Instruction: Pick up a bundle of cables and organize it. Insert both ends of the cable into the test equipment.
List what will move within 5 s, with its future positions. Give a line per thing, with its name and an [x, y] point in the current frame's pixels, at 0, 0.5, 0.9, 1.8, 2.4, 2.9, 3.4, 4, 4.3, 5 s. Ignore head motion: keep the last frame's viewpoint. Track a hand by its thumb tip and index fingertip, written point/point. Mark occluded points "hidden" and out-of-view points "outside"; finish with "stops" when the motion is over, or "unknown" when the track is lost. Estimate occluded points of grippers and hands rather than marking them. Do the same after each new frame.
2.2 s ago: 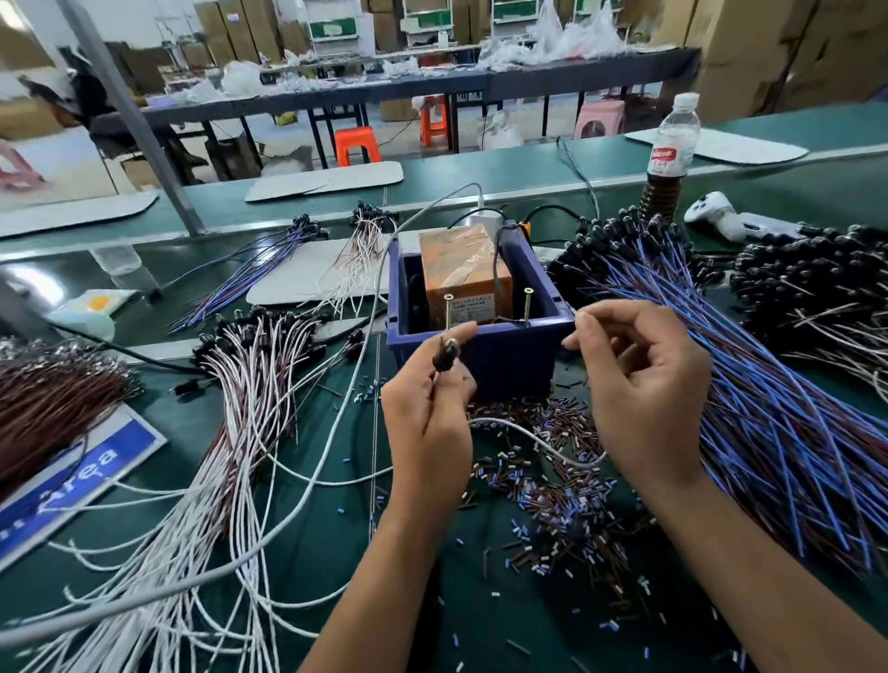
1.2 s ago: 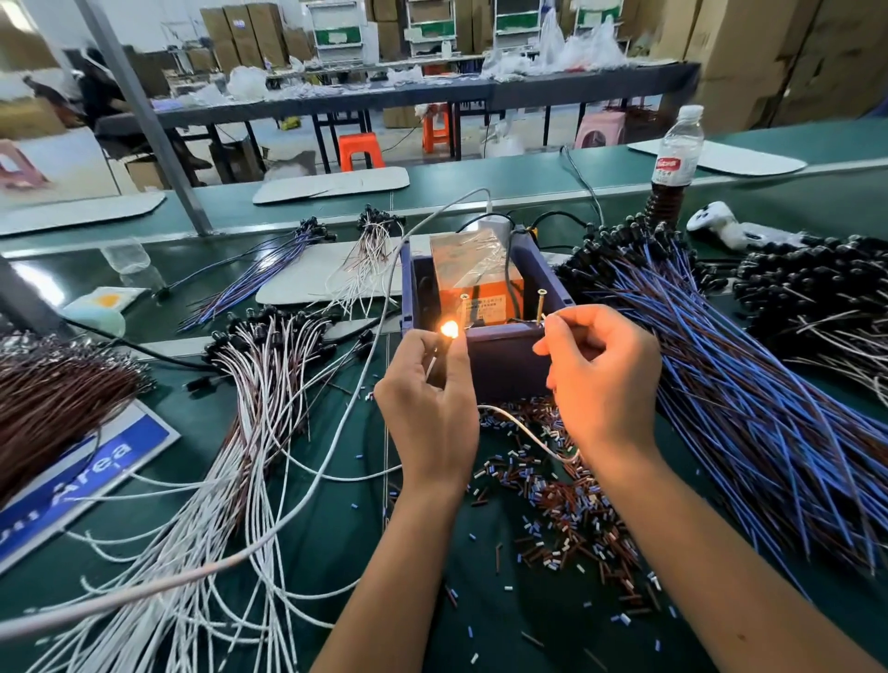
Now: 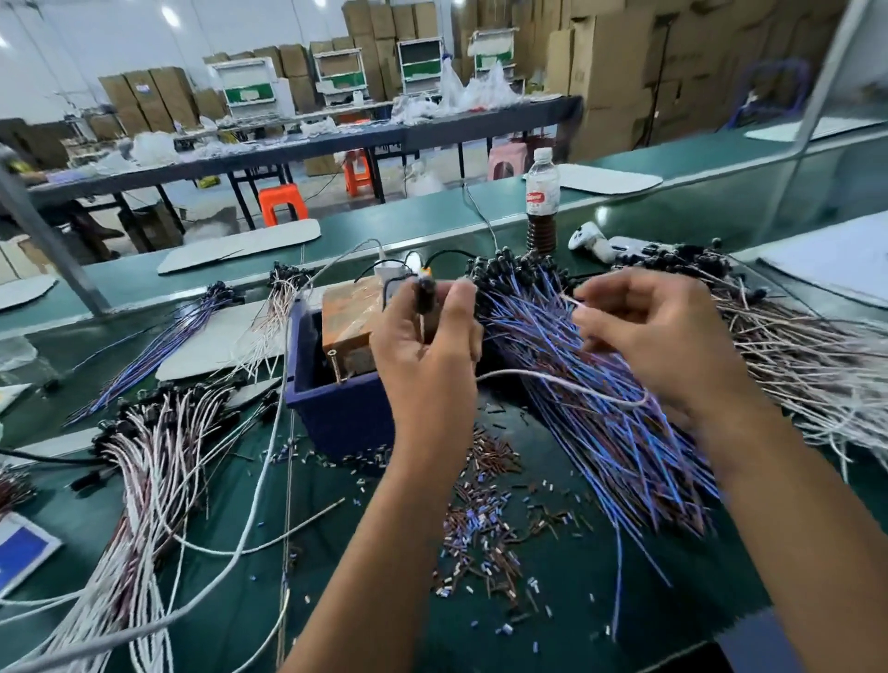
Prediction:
white and brown cable with small bulb: [488, 375] [771, 281] [872, 244] hidden hidden hidden hidden hidden hidden hidden
white and brown cable with small bulb: hidden hidden hidden hidden hidden hidden [232, 481] [343, 462] [373, 449] [462, 409]
left hand: [464, 287]/[475, 307] [777, 244]/[769, 304] [789, 210]/[841, 243] [661, 320]/[697, 322] [252, 507]/[250, 529] [214, 433]/[226, 419] [225, 377]/[206, 389] [247, 401]/[220, 416] [238, 414]/[220, 429] [425, 437]/[421, 429]
right hand: [576, 310]/[576, 302] outside outside [708, 339]/[775, 276] [284, 526]/[287, 534] [241, 500]/[246, 521] [219, 486]/[228, 470] [312, 470]/[295, 435] [318, 435]/[317, 425] [432, 413]/[429, 419]

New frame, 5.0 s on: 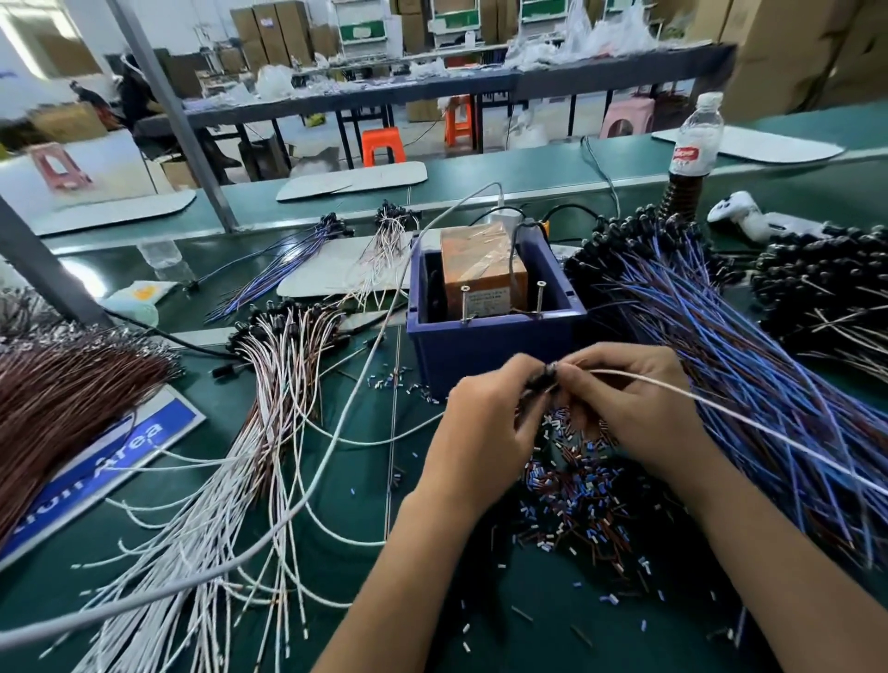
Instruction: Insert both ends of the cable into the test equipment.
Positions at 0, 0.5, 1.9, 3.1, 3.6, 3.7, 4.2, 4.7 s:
white and brown cable with small bulb: [590, 370] [534, 385] [485, 478] [473, 465] [751, 436] outside outside outside
left hand: [542, 391]/[540, 383] [513, 396]/[518, 409] [460, 354]/[464, 350] [420, 339]/[427, 344] [724, 316]/[734, 322] [825, 306]/[825, 304] outside outside
right hand: [555, 369]/[551, 374] [596, 335]/[592, 365] [571, 350]/[577, 405] [553, 327]/[551, 393] outside outside outside outside

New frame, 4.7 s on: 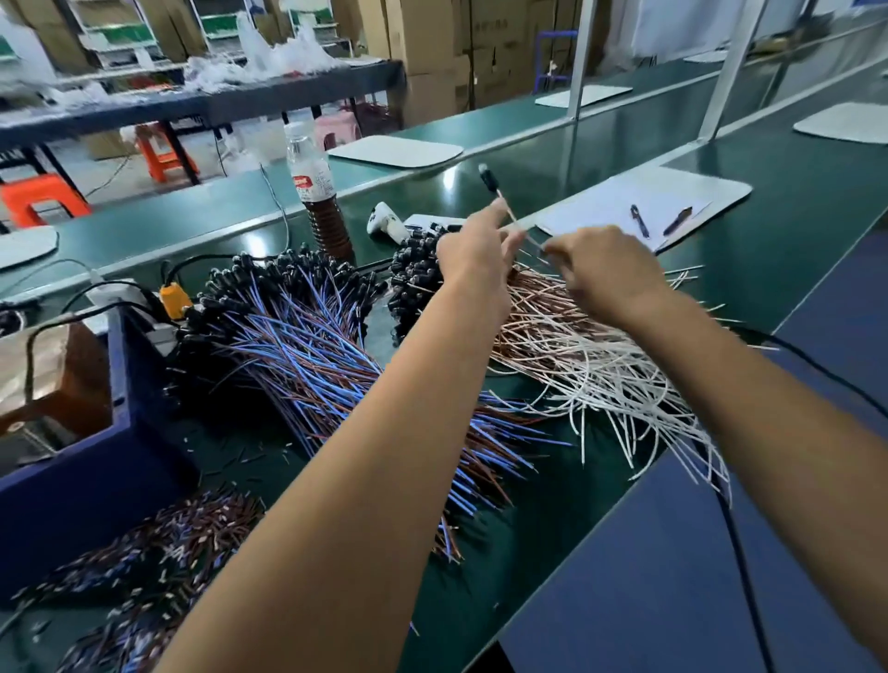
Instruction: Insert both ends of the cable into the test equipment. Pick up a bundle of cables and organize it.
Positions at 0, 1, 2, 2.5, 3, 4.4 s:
white and brown cable with small bulb: hidden hidden hidden outside outside [71, 586]
left hand: [510, 210]/[506, 224] outside outside unknown
right hand: [547, 253]/[544, 252] outside outside outside outside [67, 543]/[76, 552]

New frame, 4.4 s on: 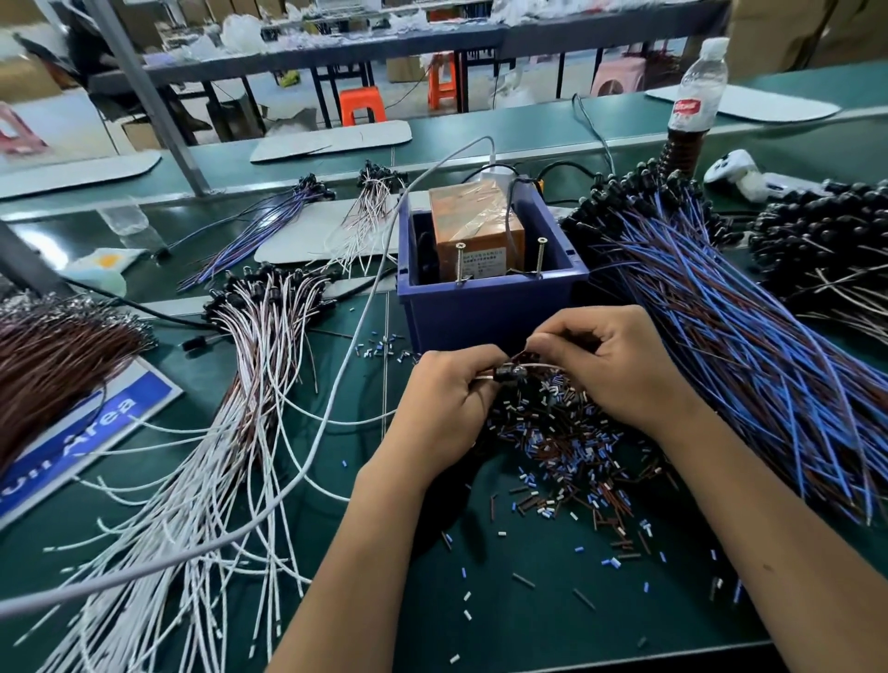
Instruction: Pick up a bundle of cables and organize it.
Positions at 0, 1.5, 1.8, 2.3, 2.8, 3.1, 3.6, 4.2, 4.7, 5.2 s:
white and brown cable with small bulb: [511, 372] [504, 356] [507, 380] [504, 366] [470, 412] [484, 419] [483, 406] [486, 411] [518, 402] outside
left hand: [489, 378]/[507, 384] [478, 333]/[508, 342] [469, 323]/[500, 340] [521, 344]/[514, 377] [446, 312]/[438, 354] [455, 333]/[461, 337] [436, 300]/[436, 313] [443, 288]/[449, 303] [472, 282]/[477, 294] outside
right hand: [527, 340]/[527, 350] [664, 264]/[642, 263] [601, 286]/[570, 284] [519, 362]/[516, 382] [609, 298]/[592, 306] [614, 285]/[593, 274] [588, 286]/[572, 276] [579, 295]/[560, 287] [604, 284]/[588, 276] outside

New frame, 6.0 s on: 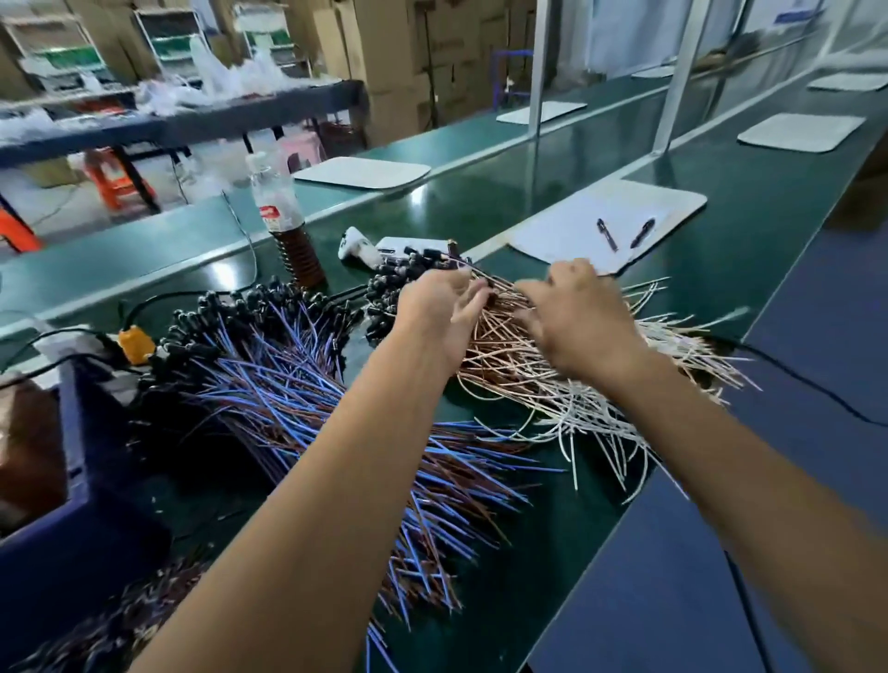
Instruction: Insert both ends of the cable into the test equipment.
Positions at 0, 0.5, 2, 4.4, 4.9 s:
white and brown cable with small bulb: hidden hidden hidden outside [43, 584]
left hand: [474, 276]/[478, 274] [311, 446]/[367, 435] outside outside [34, 623]/[21, 613]
right hand: [509, 305]/[526, 289] [394, 373]/[432, 317] outside outside [23, 577]/[3, 611]

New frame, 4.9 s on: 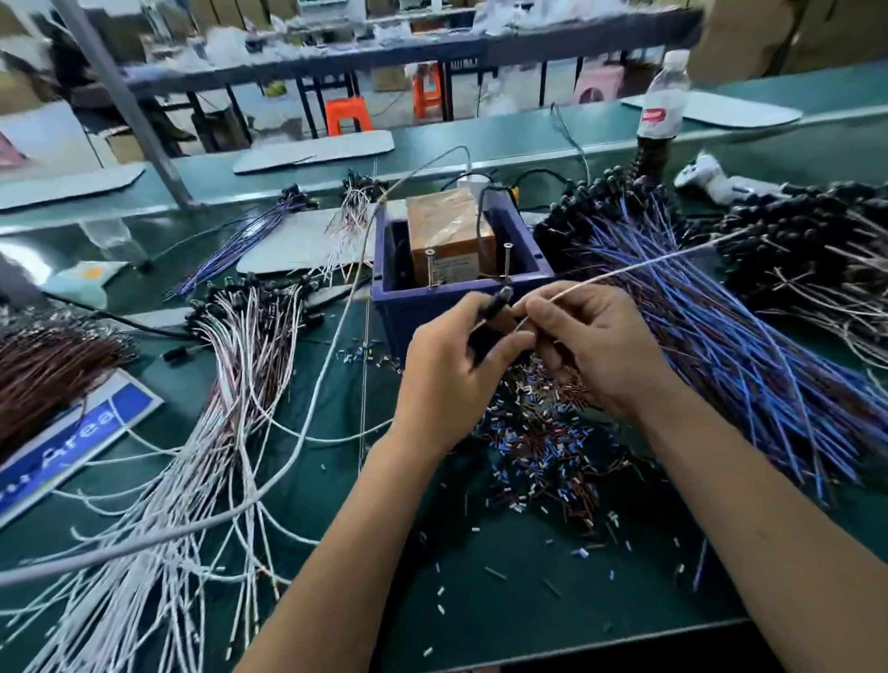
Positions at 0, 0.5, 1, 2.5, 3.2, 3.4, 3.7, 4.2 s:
white and brown cable with small bulb: [534, 311] [520, 337] [522, 345] [474, 435] [463, 422] [457, 433] [457, 433] [450, 435]
left hand: [526, 331]/[507, 325] [504, 351]/[495, 365] [506, 361]/[494, 374] [481, 320]/[484, 344] [426, 308]/[424, 334] [423, 312]/[444, 324] [403, 303]/[405, 317] [388, 292]/[401, 314]
right hand: [526, 301]/[512, 315] [530, 312]/[518, 327] [541, 307]/[532, 325] [499, 387]/[502, 436] [526, 348]/[523, 401] [537, 332]/[504, 368] [531, 326]/[497, 343] [523, 333]/[491, 357]

